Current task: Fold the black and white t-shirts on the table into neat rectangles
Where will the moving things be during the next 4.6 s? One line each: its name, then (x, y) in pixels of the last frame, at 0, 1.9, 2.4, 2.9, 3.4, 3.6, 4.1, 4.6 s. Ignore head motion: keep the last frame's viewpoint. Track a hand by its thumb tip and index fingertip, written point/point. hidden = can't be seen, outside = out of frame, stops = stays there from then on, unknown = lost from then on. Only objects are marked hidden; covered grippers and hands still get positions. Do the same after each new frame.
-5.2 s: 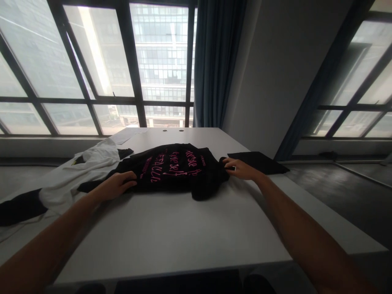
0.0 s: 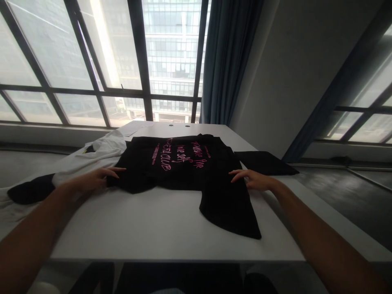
left hand: (114, 183)/(120, 182) (121, 161)/(121, 167) (116, 163)/(113, 161) (113, 179)/(112, 181) (119, 175)/(115, 171) (127, 179)/(126, 173) (124, 176)/(119, 176) (125, 165)/(120, 165)
right hand: (239, 189)/(231, 183) (240, 168)/(240, 171) (250, 178)/(247, 173) (262, 172)/(261, 170) (240, 177)/(238, 169) (230, 177)/(230, 172) (239, 160)/(240, 160) (234, 161)/(238, 150)

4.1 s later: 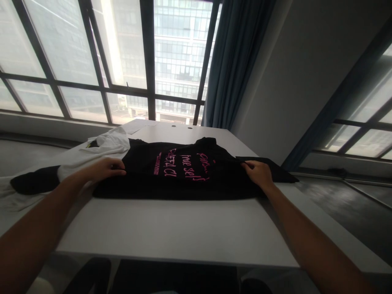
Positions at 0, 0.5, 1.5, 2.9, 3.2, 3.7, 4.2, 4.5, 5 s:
left hand: (127, 173)/(122, 173) (129, 162)/(124, 162) (126, 171)/(125, 168) (127, 171)/(126, 167) (127, 172)/(126, 168) (125, 173)/(120, 169) (119, 171)/(112, 164) (119, 177)/(118, 162) (119, 172)/(115, 167)
right hand: (242, 164)/(242, 165) (236, 165)/(240, 155) (253, 172)/(254, 171) (256, 170)/(256, 163) (256, 175)/(256, 167) (255, 175)/(257, 168) (256, 183)/(255, 174) (255, 184)/(255, 174) (260, 178)/(263, 172)

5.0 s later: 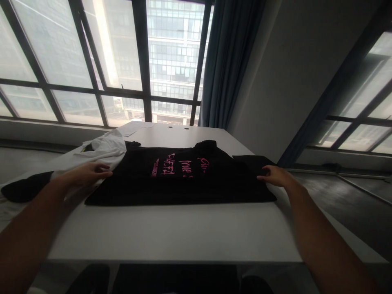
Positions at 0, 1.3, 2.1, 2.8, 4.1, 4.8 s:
black t-shirt with pink lettering: (183, 175) (173, 175) (176, 176) (178, 176) (176, 190) (180, 177)
left hand: (116, 175)/(111, 170) (131, 177)/(132, 176) (131, 177)/(131, 176) (131, 177)/(131, 176) (141, 151)/(141, 148) (126, 144)/(125, 141)
right hand: (256, 176)/(259, 170) (210, 152)/(208, 151) (220, 163)/(220, 160) (219, 163)/(220, 158) (208, 149)/(210, 141) (226, 146)/(225, 145)

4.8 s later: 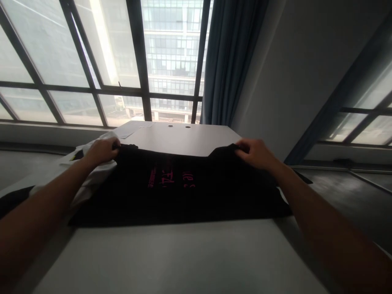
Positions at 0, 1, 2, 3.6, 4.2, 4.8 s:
black t-shirt with pink lettering: (181, 188) (180, 190) (183, 187) (183, 191) (179, 190) (158, 177)
left hand: (118, 150)/(119, 147) (108, 181)/(111, 179) unknown
right hand: (233, 151)/(232, 149) (248, 171)/(245, 168) (247, 177)/(248, 169) (234, 169)/(240, 167) (230, 144)/(232, 139) (181, 149)/(180, 143)

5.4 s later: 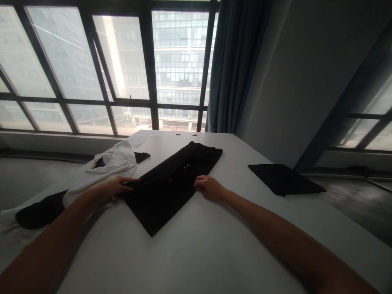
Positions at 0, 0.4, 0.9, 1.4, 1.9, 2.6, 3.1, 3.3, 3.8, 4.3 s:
black t-shirt with pink lettering: (175, 180) (199, 190) (204, 190) (204, 191) (209, 201) (212, 201) (206, 183) stops
left hand: (135, 191)/(140, 183) (175, 228)/(183, 219) (171, 236)/(184, 219) (181, 210)/(187, 213) (175, 238)/(185, 227) (183, 226)/(196, 230) (183, 178)/(180, 179) (183, 184)/(178, 174) (183, 172)/(181, 164) (182, 187)/(182, 179)
right hand: (199, 187)/(195, 190) (233, 185)/(229, 187) (230, 199)/(227, 188) (235, 209)/(227, 209) (252, 222)/(242, 213) (250, 230)/(245, 230) (233, 177)/(232, 176) (229, 185)/(229, 178) (232, 179)/(229, 172) (229, 186)/(228, 178)

